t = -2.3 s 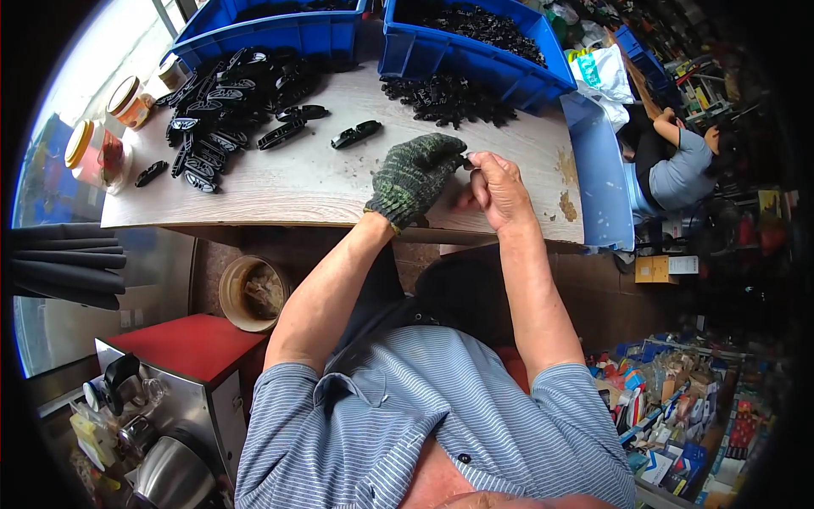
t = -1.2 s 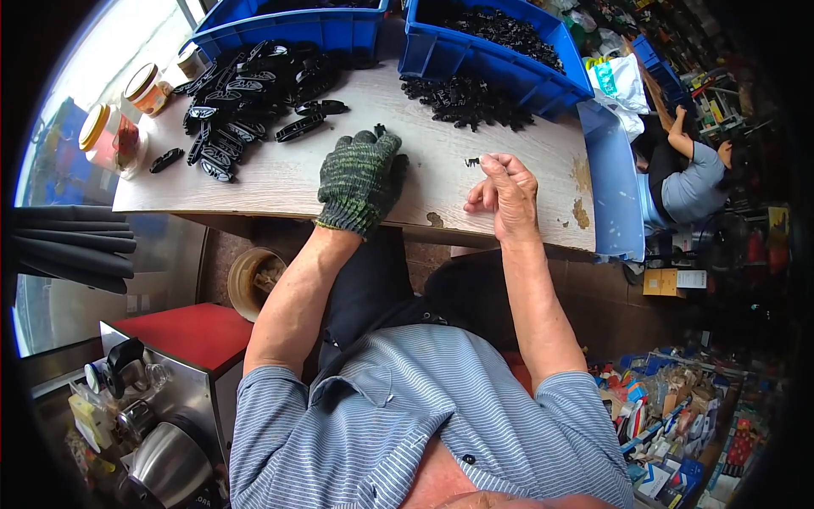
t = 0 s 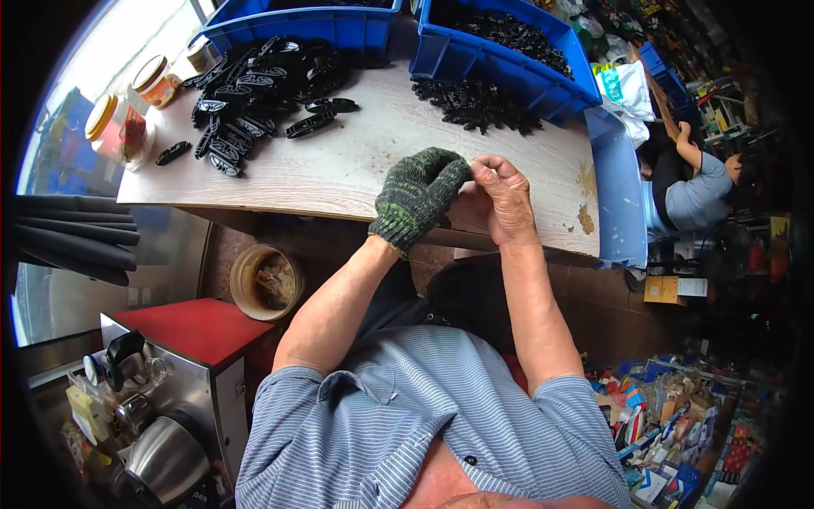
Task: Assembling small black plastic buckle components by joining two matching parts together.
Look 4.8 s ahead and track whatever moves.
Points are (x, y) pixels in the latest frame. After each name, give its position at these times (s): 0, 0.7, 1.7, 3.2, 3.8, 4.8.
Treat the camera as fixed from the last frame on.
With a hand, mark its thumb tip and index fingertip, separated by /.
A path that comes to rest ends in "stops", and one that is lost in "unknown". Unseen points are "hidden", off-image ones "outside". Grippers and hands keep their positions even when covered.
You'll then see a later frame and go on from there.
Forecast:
black oval buckle shell: (309, 123) (309, 123) (383, 135) (369, 143) (369, 143) (378, 139)
small black plastic clip: hidden hidden hidden (513, 143) (492, 162) (480, 169)
left hand: (462, 168)/(460, 165) (455, 176)/(455, 172) (382, 137)/(373, 127) (423, 163)/(425, 144) (487, 156)/(491, 156) (374, 143)/(358, 122)
right hand: (476, 165)/(475, 162) (466, 169)/(469, 189) (536, 137)/(537, 140) (517, 151)/(518, 156) (489, 164)/(489, 170) (494, 165)/(494, 170)

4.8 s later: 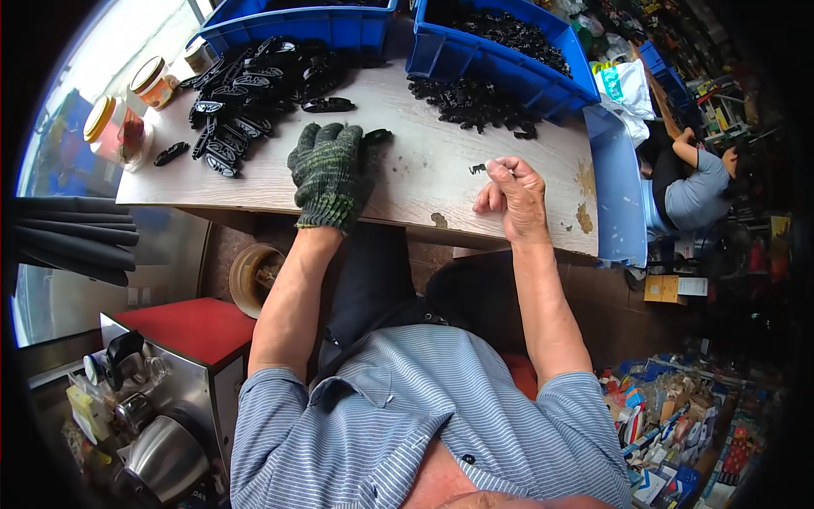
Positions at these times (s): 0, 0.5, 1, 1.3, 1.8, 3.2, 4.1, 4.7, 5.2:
black oval buckle shell: (374, 139) (459, 170) (461, 179) (452, 168) (461, 175) hidden hidden hidden hidden
black oval buckle shell: (328, 104) (328, 104) (328, 104) (328, 104) (328, 104) (328, 104) (328, 104) (381, 128) (460, 165)
small black plastic clip: hidden hidden hidden hidden hidden (525, 142) (487, 166) (484, 165) hidden
left hand: (370, 143)/(354, 122) (450, 185)/(449, 165) (455, 175)/(453, 168) (445, 165)/(443, 164) (447, 172)/(445, 155) (432, 170)/(432, 151) (485, 148)/(483, 155) (381, 123)/(370, 105) (443, 177)/(445, 155)
right hand: (491, 164)/(490, 169) (478, 165)/(476, 163) (470, 167)/(469, 164) (465, 162)/(466, 177) (482, 170)/(484, 189) (529, 141)/(528, 147) (488, 171)/(487, 169) (497, 169)/(495, 168) (483, 165)/(480, 162)

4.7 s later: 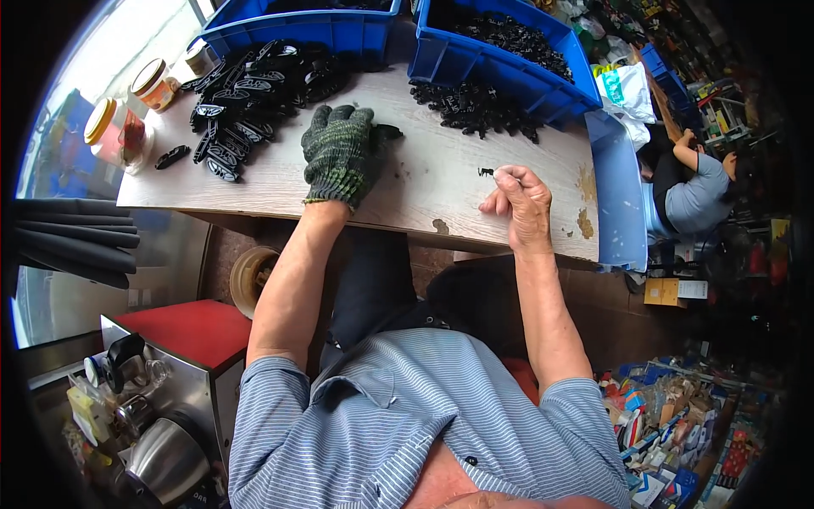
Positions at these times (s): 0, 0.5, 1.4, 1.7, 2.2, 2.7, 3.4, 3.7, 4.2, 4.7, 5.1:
black oval buckle shell: (384, 132) (463, 171) (465, 179) (456, 173) (467, 179) (593, 163) hidden hidden hidden hidden hidden
small black plastic clip: hidden hidden hidden hidden hidden hidden hidden hidden (526, 147) (510, 164) (501, 162)
left hand: (383, 128)/(372, 110) (445, 182)/(448, 161) (462, 168)/(459, 173) (453, 167)/(451, 166) (452, 165)/(450, 158) (343, 102)/(344, 85) (371, 115)/(377, 109) (371, 118)/(368, 114) (371, 118)/(365, 111) (462, 168)/(461, 153) (492, 161)/(492, 171)
right hand: (499, 174)/(497, 174) (485, 171)/(482, 168) (476, 174)/(475, 170) (469, 168)/(474, 185) (482, 173)/(490, 197) (583, 166)/(579, 175) (529, 136)/(531, 135) (524, 136)/(527, 137) (525, 147)/(527, 150) (518, 163)/(522, 168) (499, 168)/(496, 172)

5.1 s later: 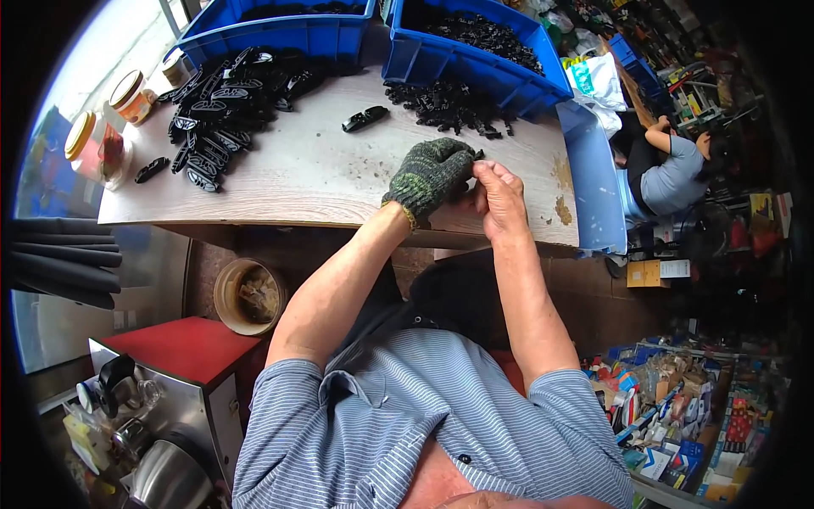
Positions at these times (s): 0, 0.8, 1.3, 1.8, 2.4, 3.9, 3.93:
black oval buckle shell: (365, 118) (374, 115) (454, 167) (457, 176) (459, 172) (450, 171) (450, 171)
small black plastic clip: (478, 157) (456, 164) hidden hidden hidden hidden hidden
left hand: (469, 155)/(470, 165) (376, 117)/(362, 105) (446, 179)/(445, 161) (452, 178)/(449, 167) (452, 167)/(448, 168) (428, 159)/(437, 159) (428, 158)/(436, 158)
right hand: (477, 162)/(474, 167) (470, 164)/(469, 164) (474, 162)/(472, 160) (466, 167)/(465, 163) (465, 167)/(464, 163) (467, 165)/(470, 192) (466, 165)/(469, 192)

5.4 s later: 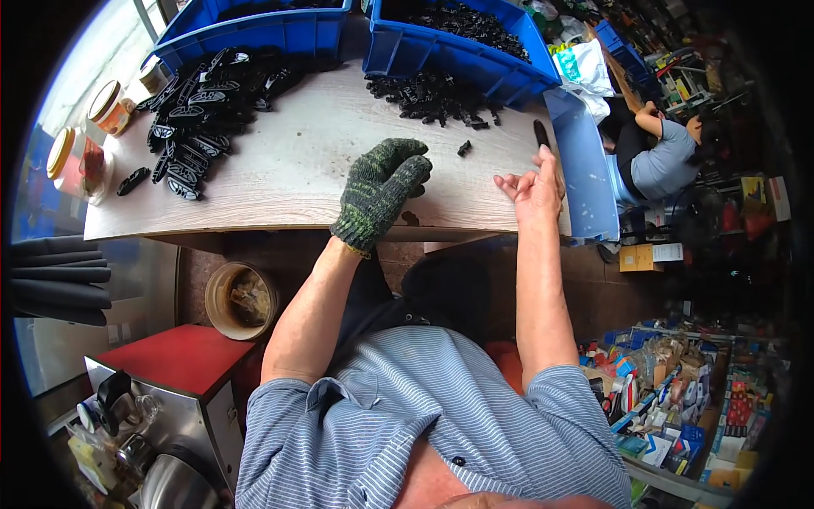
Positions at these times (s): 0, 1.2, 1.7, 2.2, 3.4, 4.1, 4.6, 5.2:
black oval buckle shell: hidden hidden hidden hidden (370, 127) (440, 175) (438, 172) (442, 167)
small black plastic clip: (464, 149) (455, 142) (437, 158) (421, 160) (431, 158) hidden hidden hidden
left hand: (422, 160)/(424, 151) (431, 175)/(431, 161) (435, 157)/(432, 140) (428, 145)/(431, 156) (351, 137)/(353, 119) (431, 184)/(434, 167) (432, 164)/(428, 166) (431, 159)/(428, 165)
right hand: (545, 147)/(534, 157) (461, 146)/(463, 150) (453, 156)/(454, 160) (437, 161)/(436, 160) (450, 162)/(448, 162) (447, 172)/(449, 168) (446, 168)/(445, 166) (443, 169)/(442, 162)

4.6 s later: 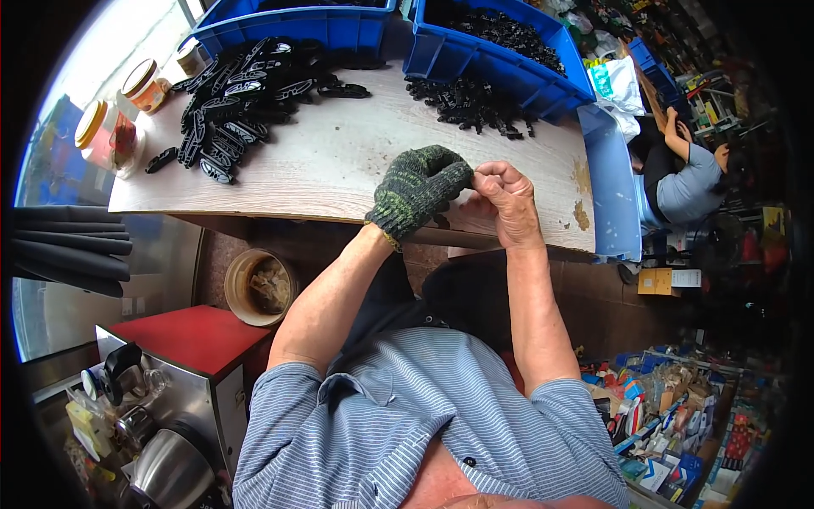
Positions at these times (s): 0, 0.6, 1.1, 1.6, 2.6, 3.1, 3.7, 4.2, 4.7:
black oval buckle shell: (471, 178) (475, 173) (471, 175) (472, 176) (466, 178) (468, 181) (574, 167) hidden hidden
left hand: (466, 170)/(461, 172) (465, 164)/(461, 170) (466, 165)/(463, 176) (464, 167)/(463, 176) (458, 169)/(457, 163) (458, 171)/(460, 166) (457, 185)/(459, 164) (457, 191)/(458, 171) (461, 192)/(463, 171)
right hand: (479, 174)/(478, 173) (476, 175)/(475, 169) (475, 176)/(473, 168) (473, 177)/(472, 169) (473, 170)/(487, 196) (475, 175)/(489, 200) (590, 178)/(574, 181) (526, 143)/(526, 152) (511, 131)/(515, 137)

